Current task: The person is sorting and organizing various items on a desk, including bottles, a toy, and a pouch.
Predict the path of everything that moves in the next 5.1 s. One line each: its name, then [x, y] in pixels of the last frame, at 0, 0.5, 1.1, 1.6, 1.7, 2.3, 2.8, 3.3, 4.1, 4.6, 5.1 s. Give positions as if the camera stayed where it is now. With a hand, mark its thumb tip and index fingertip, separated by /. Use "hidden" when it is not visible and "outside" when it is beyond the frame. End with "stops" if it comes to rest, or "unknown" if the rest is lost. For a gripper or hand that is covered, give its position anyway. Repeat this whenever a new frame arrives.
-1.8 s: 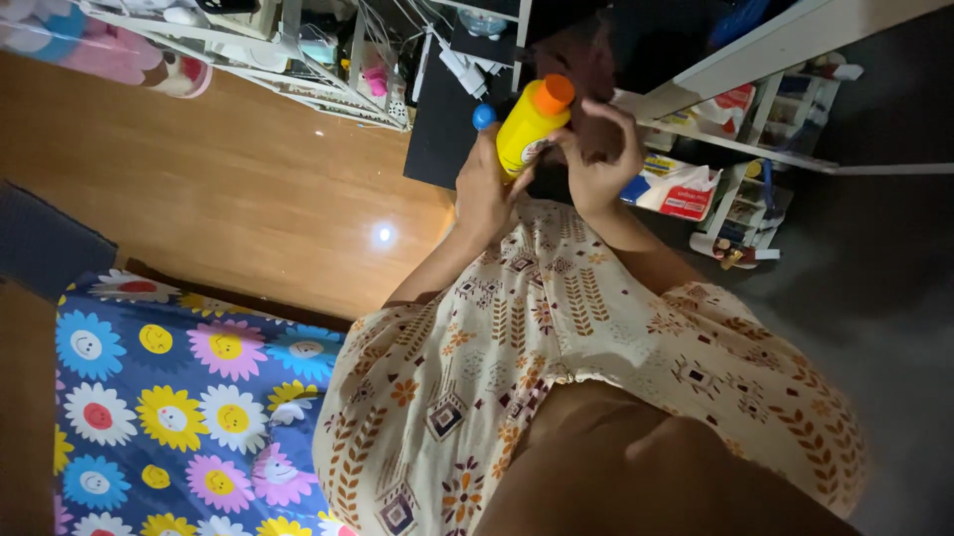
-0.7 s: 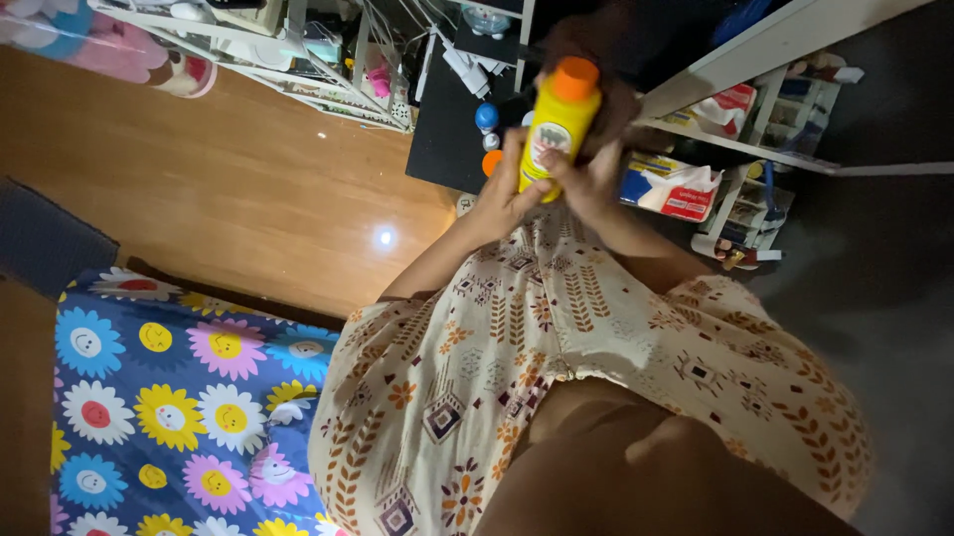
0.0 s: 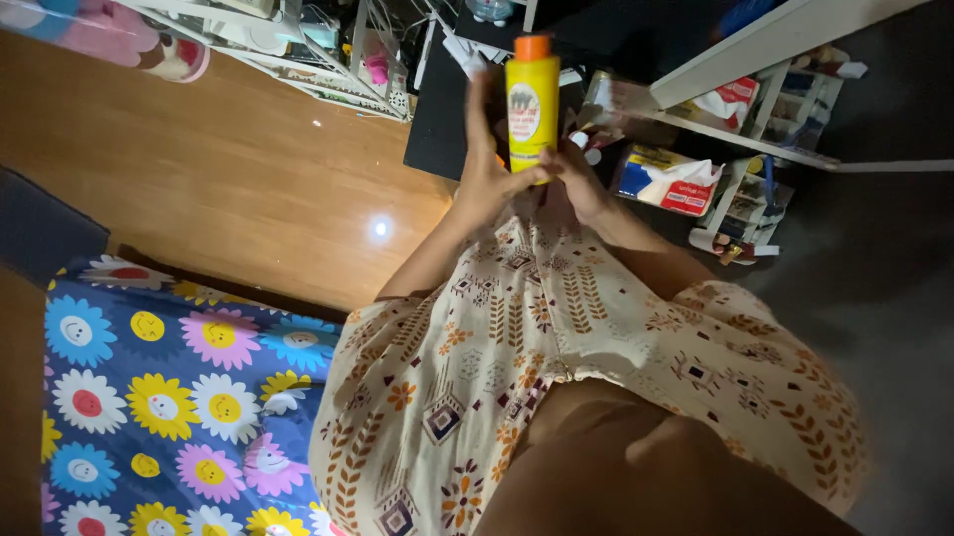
yellow bottle with orange cap: [531, 110] [553, 110] [610, 92] [628, 40] [629, 28] [618, 31] hidden hidden hidden hidden hidden
brown cloth: [563, 141] [558, 171] [594, 130] [606, 78] [602, 76] [597, 75] [580, 109] [491, 125] [479, 126] [477, 128] [500, 112]
left hand: [552, 165]/[457, 73] [558, 158]/[526, 100] [561, 140]/[550, 94] [576, 148]/[553, 79] [571, 153]/[553, 87] [547, 151]/[537, 102] [481, 146]/[474, 100] [449, 169]/[428, 141] [446, 157]/[428, 132] [447, 161]/[433, 136] [456, 158]/[435, 122]
right hand: [547, 152]/[521, 137] [543, 155]/[532, 158] [553, 149]/[583, 96] [571, 86]/[596, 79] [568, 83]/[588, 77] [570, 71]/[600, 51] [559, 104]/[568, 89] [499, 138]/[494, 120] [501, 135]/[491, 112] [493, 137]/[484, 117] [490, 131]/[496, 101]

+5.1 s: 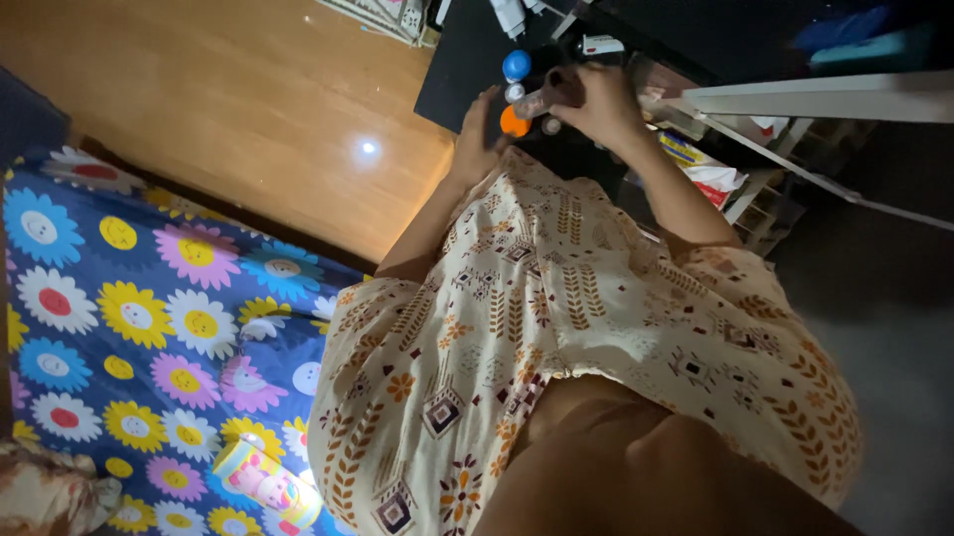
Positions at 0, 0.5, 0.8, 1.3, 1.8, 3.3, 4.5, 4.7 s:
brown cloth: [568, 89] [670, 112] [676, 141] [670, 122] [667, 94] [651, 87] [559, 101] [570, 102]
clear bottle with black cap: [540, 100] [599, 131] [626, 138] [661, 102] [674, 63] hidden hidden hidden
left hand: [506, 131]/[490, 87] [587, 171]/[606, 152] [602, 185]/[610, 185] [600, 144]/[611, 70] [606, 145]/[609, 80] [601, 147]/[602, 85] [521, 151]/[498, 121] [533, 156]/[510, 114]
right hand: [553, 110]/[565, 77] [627, 124]/[655, 85] [673, 124]/[680, 96] [647, 103]/[673, 106] [651, 72]/[663, 87] [652, 61]/[676, 52] [576, 116]/[583, 98] [568, 126]/[584, 92]

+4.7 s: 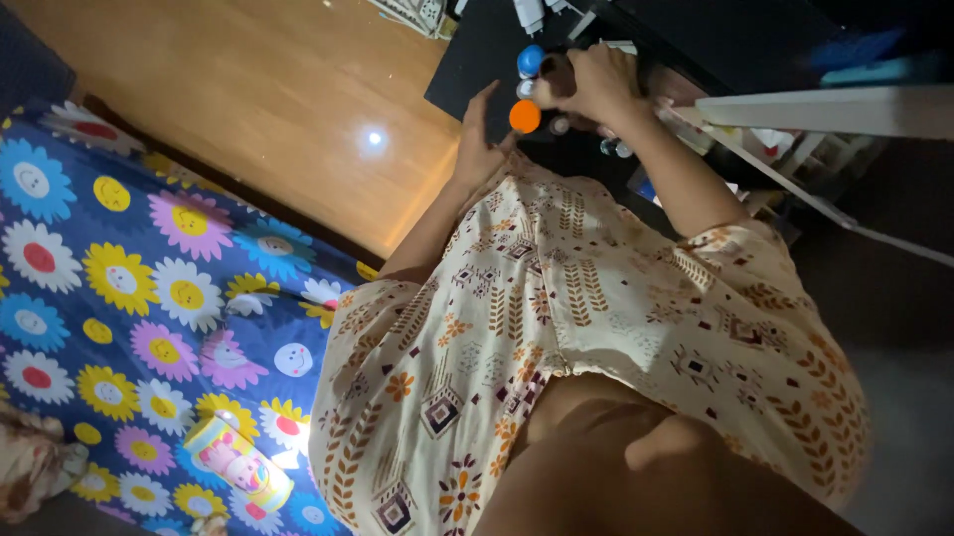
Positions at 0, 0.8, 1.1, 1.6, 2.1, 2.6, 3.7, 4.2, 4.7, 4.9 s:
brown cloth: [559, 77] [607, 139] [611, 121] [637, 112] [645, 119] [667, 112] [660, 70] [657, 73] [628, 82] [625, 82]
peach bottle with white cap: [549, 92] [581, 169] [575, 177] [589, 77] [653, 83] [678, 90] [678, 19] outside stops
left hand: [513, 129]/[493, 81] [570, 167]/[564, 101] [567, 182]/[560, 130] [559, 91]/[568, 46] [609, 107]/[619, 47] [621, 110]/[630, 43] [599, 115]/[606, 46] [546, 110]/[552, 68] [571, 94]/[576, 36] [560, 89]/[561, 36]
right hand: [555, 103]/[575, 69] [560, 137]/[584, 94] [580, 100]/[581, 116] [622, 95]/[700, 53] [601, 115]/[647, 79] [640, 97]/[666, 82] [637, 49]/[667, 79] [636, 77]/[664, 31] [610, 89]/[659, 8] [611, 75]/[664, 1]

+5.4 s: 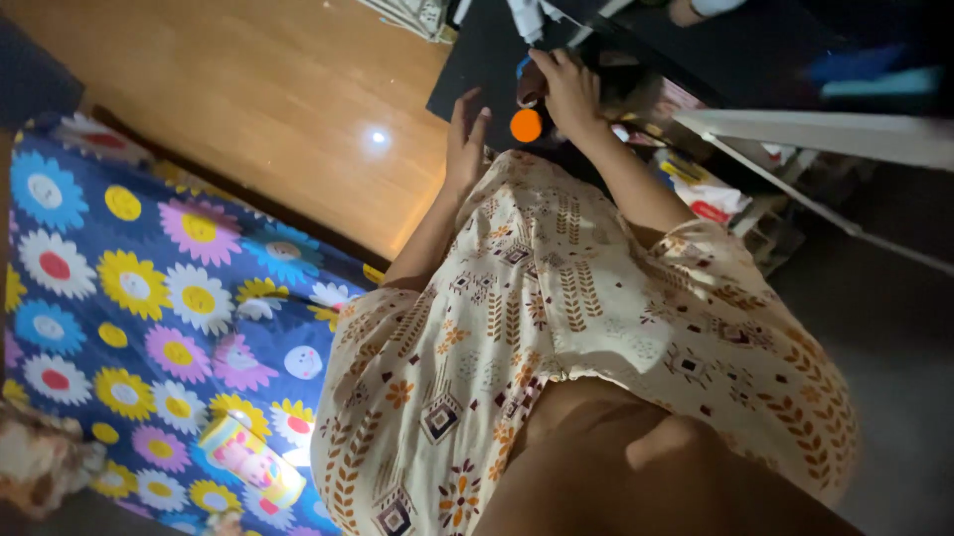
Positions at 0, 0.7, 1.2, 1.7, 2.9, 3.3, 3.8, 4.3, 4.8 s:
brown cloth: [532, 83] [544, 87] [615, 125] [645, 162] [682, 156] [671, 135] [644, 128] [636, 134] [637, 180]
white deodorant with blue cap: [525, 70] [498, 94] [556, 189] [590, 197] [701, 147] [696, 128] hidden hidden hidden
left hand: [485, 109]/[479, 86] [503, 124]/[478, 75] [554, 177]/[560, 198] [584, 193]/[582, 169] [596, 166]/[625, 100] [591, 173]/[626, 107] [589, 175]/[628, 110] [582, 168]/[615, 105] [547, 157]/[568, 107]
right hand: [552, 88]/[535, 48] [529, 101]/[525, 58] [558, 146]/[587, 115] [610, 139]/[622, 123] [658, 119]/[672, 126] [676, 100]/[688, 97] [674, 99]/[699, 102] [671, 103]/[677, 107] [637, 164]/[653, 143]

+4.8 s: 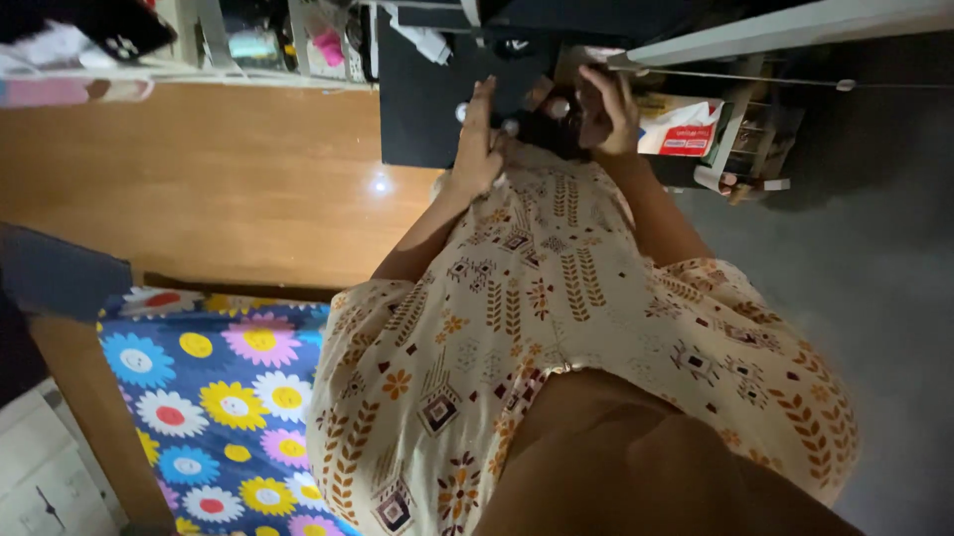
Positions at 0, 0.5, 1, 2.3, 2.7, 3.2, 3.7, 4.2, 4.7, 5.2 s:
brown cloth: [592, 110] [545, 84] [541, 69] [662, 109] [655, 121] [639, 148] [647, 110] [660, 90] [677, 55] [666, 44]
frosted perfume bottle with gold cap: [540, 92] hidden hidden [580, 168] [575, 145] [564, 133] [578, 124] [583, 120] [639, 19] [653, 7]
left hand: [498, 133]/[491, 78] [502, 150]/[480, 108] [495, 150]/[469, 115] [557, 202]/[590, 135] [585, 187]/[554, 128] [566, 166]/[525, 110] [572, 172]/[559, 108] [559, 156]/[549, 112] [574, 94]/[570, 44] [596, 84]/[580, 32]
right hand: [586, 96]/[587, 68] [560, 92]/[536, 63] [563, 71]/[530, 57] [613, 176]/[591, 126] [617, 110]/[628, 86] [572, 152]/[602, 118] [595, 142]/[614, 73] [603, 131]/[596, 88] [674, 42]/[699, 1] [647, 33]/outside

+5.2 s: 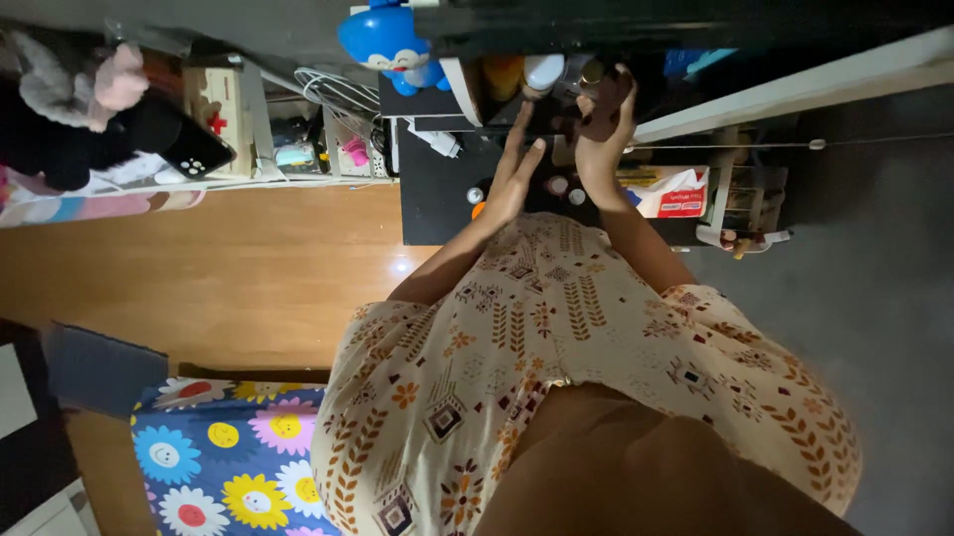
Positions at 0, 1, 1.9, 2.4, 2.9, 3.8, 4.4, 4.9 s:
brown cloth: [599, 107] [589, 142] [589, 132] [577, 152] [540, 170] [546, 157] [561, 161] [565, 139]
frosted perfume bottle with gold cap: [581, 80] hidden hidden hidden hidden hidden [559, 77] [559, 77]
small glass bottle with dark cap: hidden hidden hidden [552, 174] [540, 174] [513, 175] [503, 156] [524, 125]
left hand: [540, 141]/[525, 103] [536, 130]/[533, 117] [532, 129]/[536, 111] [500, 175]/[493, 157] [493, 197]/[481, 176] [504, 193]/[517, 180] [482, 179]/[506, 169] [487, 161]/[494, 126]
right hand: [583, 101]/[616, 65] [568, 150]/[574, 132] [565, 138]/[571, 140] [576, 153]/[569, 134] [545, 178]/[541, 149] [516, 164]/[519, 147] [530, 163]/[538, 156] [523, 135]/[539, 130]

